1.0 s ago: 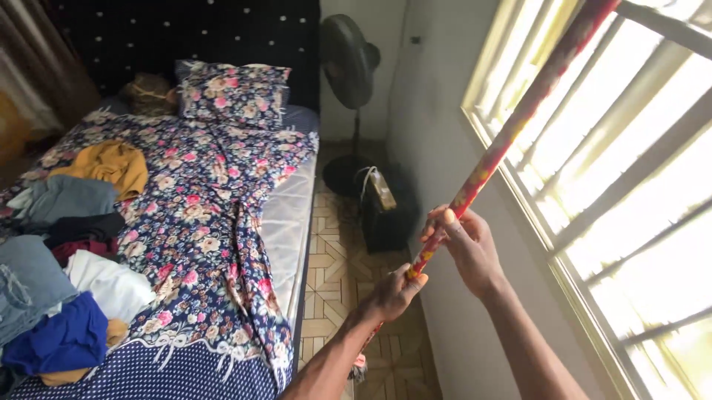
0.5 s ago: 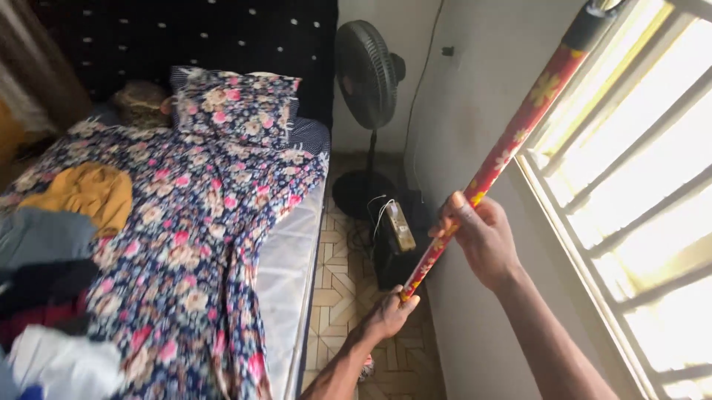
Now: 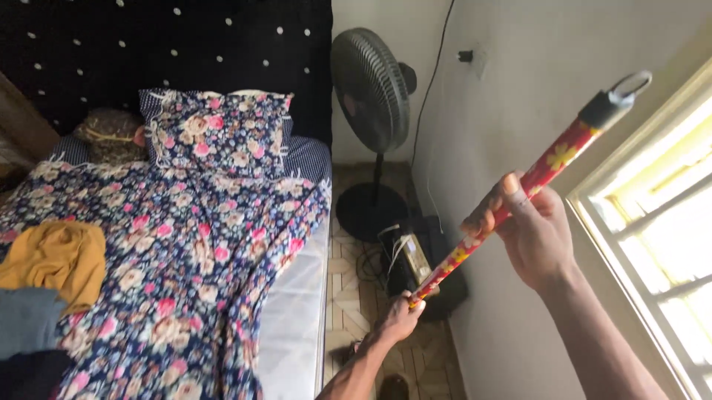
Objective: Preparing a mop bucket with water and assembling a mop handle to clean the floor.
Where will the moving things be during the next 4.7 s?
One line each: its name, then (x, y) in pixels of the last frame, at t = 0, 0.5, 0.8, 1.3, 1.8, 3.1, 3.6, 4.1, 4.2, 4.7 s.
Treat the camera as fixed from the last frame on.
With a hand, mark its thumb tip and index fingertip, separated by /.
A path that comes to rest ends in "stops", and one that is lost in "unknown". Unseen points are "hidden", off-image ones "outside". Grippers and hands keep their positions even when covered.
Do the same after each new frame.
mop with red floral handle: (428, 287) (408, 219) (391, 192) (382, 193) (388, 192) (364, 194) (366, 175) (381, 186) (383, 188) (382, 197)
left hand: (423, 300)/(413, 298) (398, 242)/(393, 242) (382, 219)/(382, 217) (383, 219)/(384, 219) (386, 219)/(386, 220) (369, 197)/(361, 198) (378, 182)/(378, 181) (392, 197)/(386, 208) (392, 195)/(386, 206) (387, 203)/(381, 214)
right hand: (513, 181)/(500, 205) (491, 127)/(481, 148) (432, 125)/(428, 134) (411, 137)/(416, 160) (418, 125)/(429, 149) (357, 190)/(362, 191) (356, 170)/(375, 175) (376, 171)/(392, 181) (385, 176)/(400, 183) (374, 169)/(379, 177)

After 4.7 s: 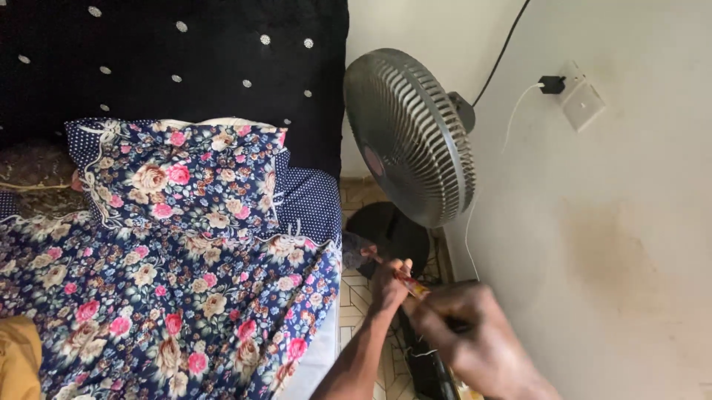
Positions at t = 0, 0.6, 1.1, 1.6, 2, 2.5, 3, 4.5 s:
mop with red floral handle: (412, 286) (400, 254) (413, 273) (413, 231) (410, 251) (419, 272) (399, 250) (387, 251)
left hand: (410, 260)/(402, 273) (401, 237)/(396, 248) (407, 265)/(402, 275) (409, 226)/(403, 233) (404, 241)/(394, 248) (410, 272)/(410, 273) (393, 225)/(395, 228) (391, 253)/(381, 257)
right hand: (416, 314)/(423, 321) (400, 275)/(409, 286) (418, 246)/(446, 272) (439, 209)/(463, 243) (429, 252)/(437, 275) (441, 223)/(469, 262) (397, 281)/(406, 289) (384, 245)/(402, 271)

